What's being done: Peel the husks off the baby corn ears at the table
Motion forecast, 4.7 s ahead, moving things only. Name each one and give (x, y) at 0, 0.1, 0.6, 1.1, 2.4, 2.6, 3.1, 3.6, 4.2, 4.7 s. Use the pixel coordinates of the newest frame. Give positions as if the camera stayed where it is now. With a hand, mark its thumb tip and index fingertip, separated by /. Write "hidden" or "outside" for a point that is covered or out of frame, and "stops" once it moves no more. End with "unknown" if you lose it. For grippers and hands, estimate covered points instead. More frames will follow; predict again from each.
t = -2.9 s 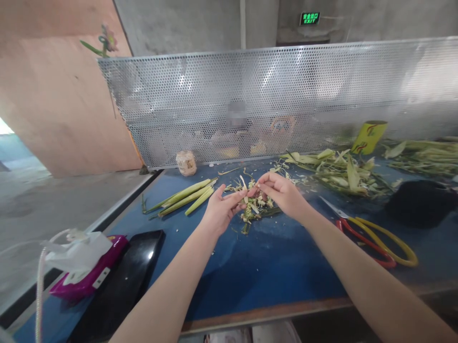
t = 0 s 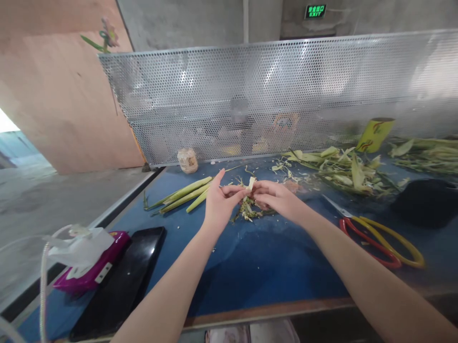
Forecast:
left hand: (249, 191)/(224, 170) (250, 191)/(224, 170) (249, 191)/(224, 174) (253, 194)/(226, 175) (248, 190)/(223, 171) (250, 189)/(223, 167) (241, 181)/(224, 163) (247, 189)/(235, 171) (245, 186)/(222, 158) (247, 190)/(232, 164)
right hand: (254, 198)/(249, 193) (255, 199)/(249, 195) (256, 196)/(257, 200) (256, 198)/(255, 201) (248, 196)/(249, 194) (248, 199)/(247, 198) (252, 195)/(250, 195) (255, 193)/(255, 192) (257, 191)/(257, 194) (259, 187)/(259, 190)

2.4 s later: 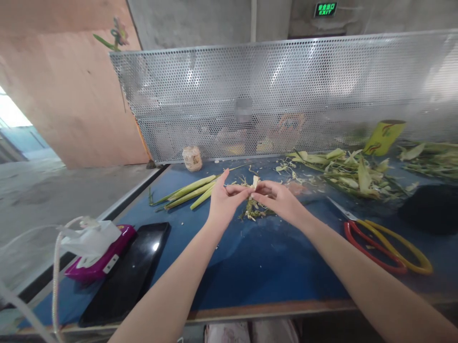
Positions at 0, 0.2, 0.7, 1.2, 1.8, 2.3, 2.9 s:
left hand: (253, 188)/(228, 170) (255, 188)/(228, 166) (246, 180)/(229, 162) (252, 188)/(240, 169) (250, 185)/(228, 157) (252, 189)/(237, 163) (260, 196)/(252, 179)
right hand: (253, 195)/(253, 193) (253, 198)/(251, 197) (257, 195)/(255, 194) (260, 192)/(260, 191) (261, 190)/(262, 193) (264, 187)/(264, 190) (259, 191)/(257, 196)

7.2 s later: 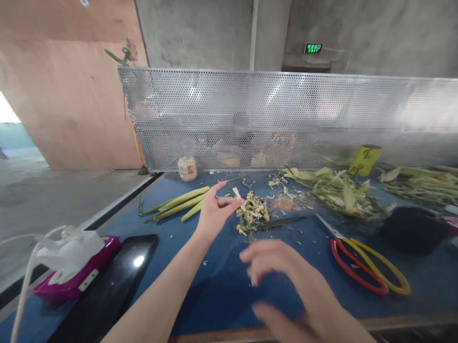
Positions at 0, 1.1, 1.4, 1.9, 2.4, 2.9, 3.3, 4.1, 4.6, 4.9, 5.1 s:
right hand: (262, 299)/(251, 285) (245, 214)/(245, 216) (254, 206)/(253, 211) (242, 219)/(241, 221) (239, 224)/(238, 224) (281, 192)/(275, 191) (276, 195)/(273, 197) (286, 198)/(285, 201) (287, 198)/(282, 197) (286, 198)/(283, 199) (298, 175)/(298, 175)

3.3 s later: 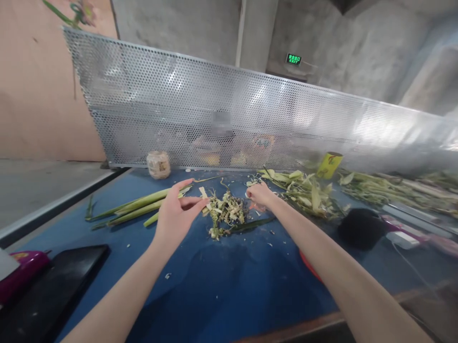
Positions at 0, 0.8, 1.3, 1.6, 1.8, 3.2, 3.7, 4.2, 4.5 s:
small pale green corn husk piece: (205, 195) (206, 196) (207, 196) (207, 196) (205, 196) (206, 198) (208, 198) (211, 199) (213, 202)
left hand: (209, 199)/(194, 181) (209, 200)/(195, 182) (211, 200)/(198, 183) (211, 200)/(197, 183) (209, 199)/(195, 183) (208, 201)/(198, 185) (211, 202)/(199, 185) (212, 203)/(202, 185) (215, 205)/(204, 187)
right hand: (253, 196)/(250, 198) (262, 199)/(261, 202) (263, 199)/(259, 199) (262, 200)/(259, 201) (274, 177)/(274, 178) unknown

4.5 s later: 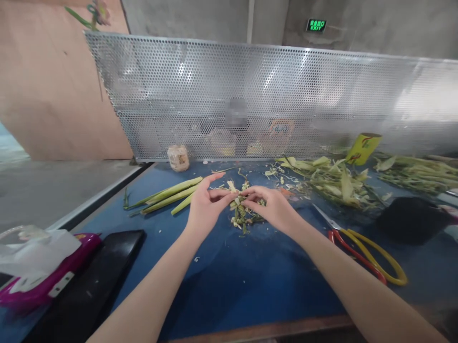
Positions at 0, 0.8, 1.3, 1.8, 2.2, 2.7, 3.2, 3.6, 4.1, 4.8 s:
right hand: (245, 201)/(240, 198) (243, 209)/(235, 204) (238, 214)/(233, 216) (237, 211)/(239, 216) (250, 194)/(253, 201) (247, 200)/(249, 201) (247, 201)/(252, 201) (248, 200)/(251, 193) (253, 199)/(250, 194) (253, 204)/(244, 202)

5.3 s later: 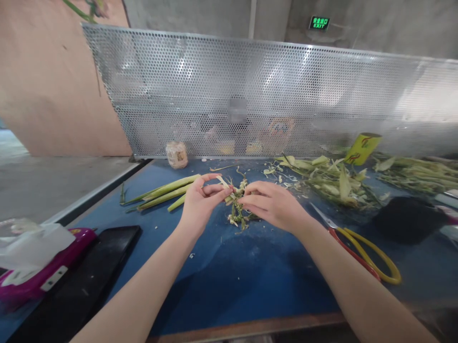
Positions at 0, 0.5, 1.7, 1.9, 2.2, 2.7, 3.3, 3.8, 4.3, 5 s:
small pale green corn husk piece: (228, 187) (229, 187) (236, 191) (237, 192) (237, 192) (239, 196) (231, 191) stops
left hand: (231, 189)/(220, 176) (232, 188)/(220, 176) (239, 195)/(228, 180) (240, 196)/(229, 182) (240, 196)/(229, 182) (246, 201)/(233, 188) (233, 192)/(224, 183) (232, 190)/(223, 182) (236, 193)/(226, 182) (235, 192)/(224, 183)
right hand: (247, 205)/(239, 205) (253, 199)/(245, 198) (248, 200)/(238, 197) (245, 198)/(240, 190) (242, 200)/(247, 198) (242, 201)/(244, 191) (251, 203)/(240, 201) (249, 207)/(237, 201) (252, 198)/(240, 196) (250, 205)/(238, 200)

